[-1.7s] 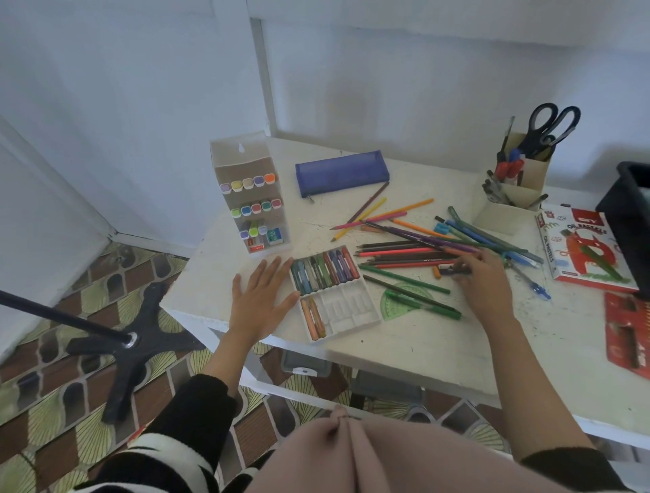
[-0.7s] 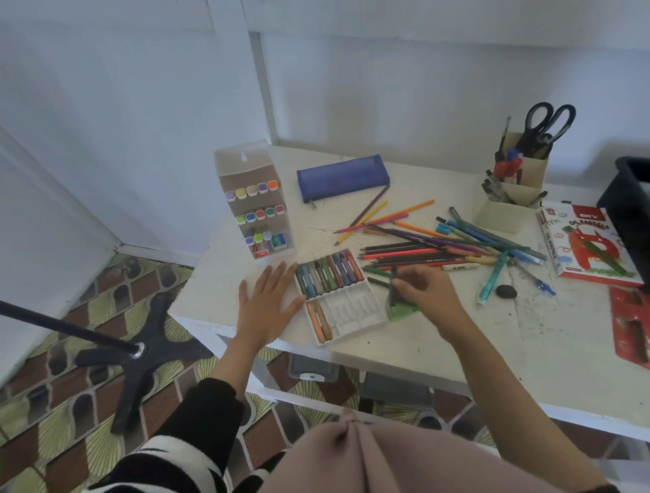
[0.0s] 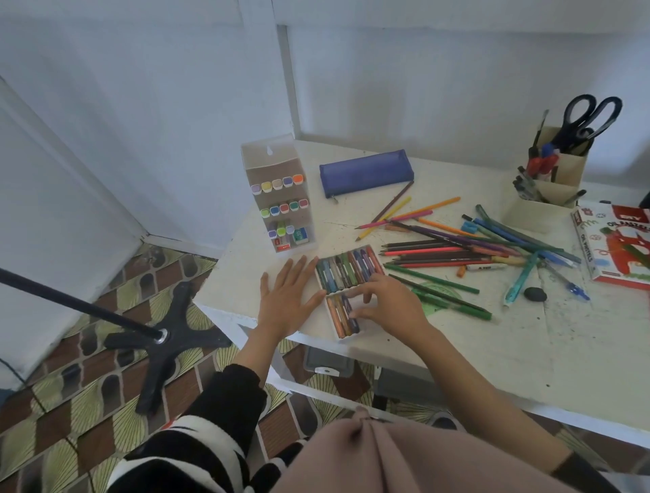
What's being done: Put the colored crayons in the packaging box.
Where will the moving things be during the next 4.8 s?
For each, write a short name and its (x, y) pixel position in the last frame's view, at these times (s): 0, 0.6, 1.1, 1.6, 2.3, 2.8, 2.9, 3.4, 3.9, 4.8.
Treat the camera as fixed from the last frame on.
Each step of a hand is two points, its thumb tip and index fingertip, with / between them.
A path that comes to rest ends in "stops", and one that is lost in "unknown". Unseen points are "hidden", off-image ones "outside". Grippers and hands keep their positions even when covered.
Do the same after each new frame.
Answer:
white crayon: (485, 266) (485, 266) (479, 267) (463, 267) (356, 310) stops
yellow crayon: (509, 260) (509, 260) (509, 260) (509, 260) (509, 260) (509, 260) (509, 260) (506, 259) (504, 259) (370, 301)
left hand: (323, 289)/(312, 256) (322, 289)/(312, 255) (325, 289)/(313, 255) (323, 290)/(312, 255) (324, 290)/(312, 256) (323, 289)/(312, 256) (324, 289)/(312, 255) (327, 290)/(312, 255) (334, 285)/(313, 253) (334, 283)/(311, 254)
right hand: (347, 310)/(344, 294) (387, 281)/(381, 269) (478, 270)/(475, 261) (459, 269)/(452, 263) (360, 325)/(341, 304) (357, 324)/(346, 297) (358, 324)/(347, 298) (493, 263)/(491, 256) (501, 260)/(500, 254) (381, 320)/(366, 316)

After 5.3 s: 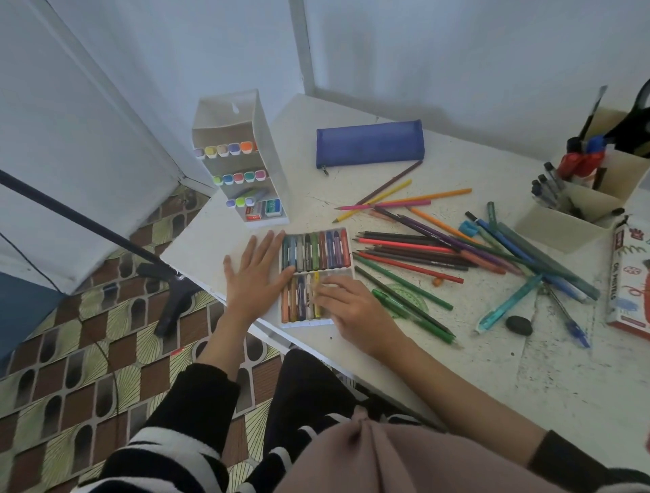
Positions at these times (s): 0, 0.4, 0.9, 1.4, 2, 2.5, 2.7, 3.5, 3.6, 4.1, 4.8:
orange crayon: (382, 215) (382, 215) (382, 215) (379, 215) (376, 214) (362, 226) (326, 290) (326, 298) stops
right hand: (332, 306)/(315, 296) (336, 300)/(316, 304) (372, 265)/(356, 254) (374, 208)/(384, 197) (380, 217)/(384, 210) (353, 232)/(351, 229) (326, 298)/(323, 298) (353, 307)/(326, 302) (365, 289)/(343, 283) (440, 290)/(432, 278) (337, 282)/(327, 279)

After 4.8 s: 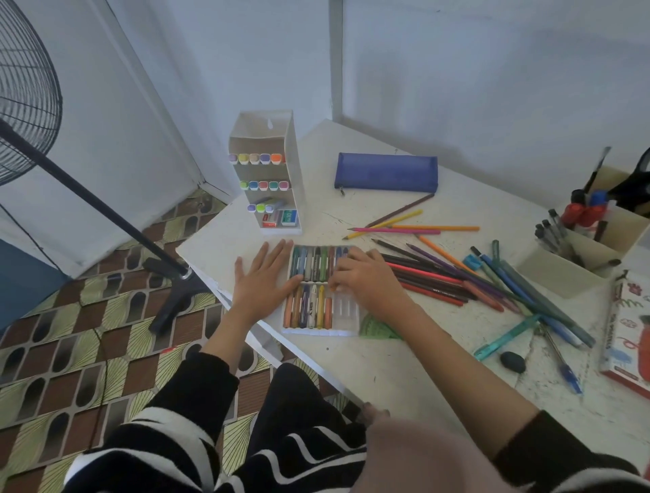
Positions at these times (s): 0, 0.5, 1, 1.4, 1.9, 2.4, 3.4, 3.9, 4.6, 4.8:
coral red crayon: (484, 297) (484, 297) (484, 297) (484, 297) (482, 294) (375, 295) (337, 306) stops
green crayon: (496, 251) (496, 251) (496, 251) (496, 251) (496, 251) (496, 251) (496, 251) (496, 251) (485, 252) (473, 252)
right hand: (341, 296)/(331, 291) (342, 296)/(322, 291) (346, 303)/(330, 296) (394, 280)/(378, 266) (465, 293)/(473, 289) (370, 305)/(365, 291) (354, 319)/(340, 310) (375, 301)/(361, 290) (483, 260)/(486, 253) (478, 256)/(474, 251)

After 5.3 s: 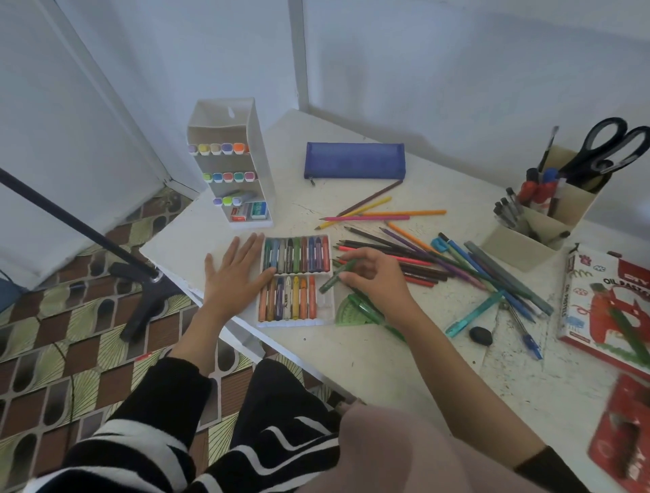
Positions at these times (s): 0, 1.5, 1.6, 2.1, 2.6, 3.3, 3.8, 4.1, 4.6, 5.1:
green crayon: (337, 276) (320, 296) stops
pinkish brown crayon: hidden hidden hidden hidden hidden (476, 281) (471, 269) (408, 278) (328, 296) (329, 297)
bunch of blue, green and grey pens: (496, 276) (482, 266) (483, 267) (489, 272) (493, 273) (488, 264) (506, 274) stops
right hand: (338, 277)/(341, 259) (498, 269)/(504, 268) (498, 277)/(504, 277) (510, 278)/(508, 263) (488, 304)/(496, 286) (486, 277)/(491, 269) (471, 262)/(473, 257) (408, 261)/(410, 252) (318, 280)/(322, 271) (319, 284)/(326, 257)

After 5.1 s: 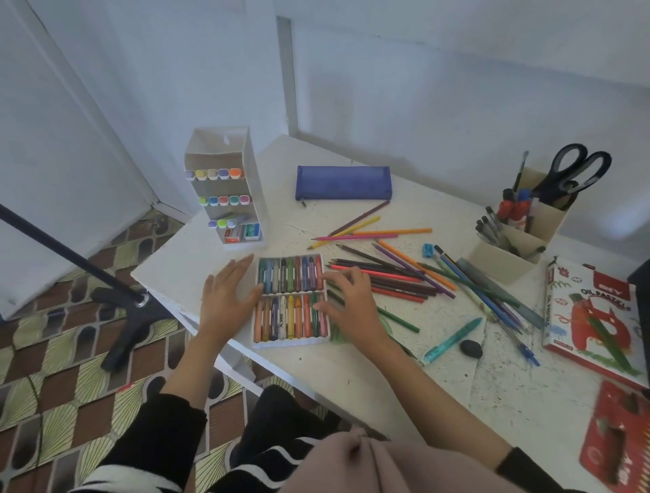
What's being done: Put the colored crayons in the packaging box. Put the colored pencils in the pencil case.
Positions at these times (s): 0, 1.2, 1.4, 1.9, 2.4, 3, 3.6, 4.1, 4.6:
red and white oil pastels box: (595, 320) (611, 315) (615, 315) (639, 285) outside outside hidden outside (226, 215)
left hand: (259, 281)/(247, 255) (598, 321)/(573, 298) (611, 307)/(583, 290) (622, 268)/(623, 246) outside unknown
right hand: (313, 303)/(319, 276) (598, 347)/(601, 321) (608, 352)/(609, 318) (618, 328)/(638, 302) outside unknown

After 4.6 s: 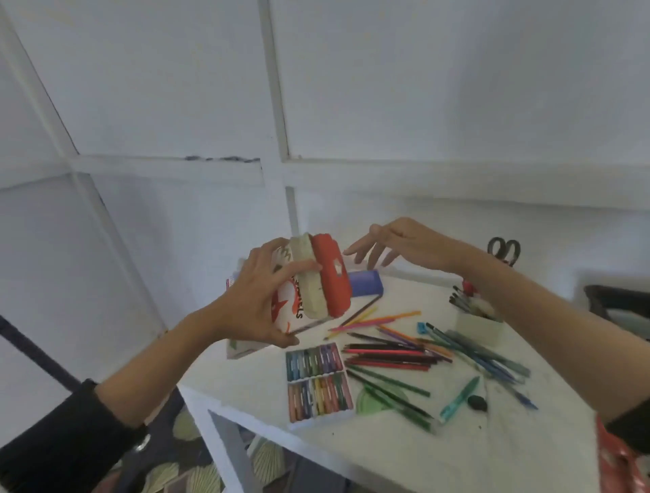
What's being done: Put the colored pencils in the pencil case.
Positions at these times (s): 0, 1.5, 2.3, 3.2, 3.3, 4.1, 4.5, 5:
white plastic crayon tray: (318, 382) (313, 383) (348, 350) (354, 345) (349, 346) (321, 309) hidden hidden
red and white oil pastels box: (289, 295) (201, 411) (278, 371) (283, 371) (285, 373) (292, 352) (290, 342) (290, 348)
left hand: (305, 335)/(317, 259) (214, 449)/(237, 380) (300, 400)/(312, 340) (307, 395)/(317, 337) (309, 395)/(318, 337) (327, 362)/(305, 310) (329, 345)/(278, 303) (271, 325)/(258, 312)
right hand: (367, 225)/(347, 251) (344, 381)/(276, 362) (357, 372)/(323, 320) (358, 366)/(330, 317) (354, 367)/(329, 317) (325, 300)/(324, 282) (285, 335)/(290, 312) (295, 321)/(292, 306)

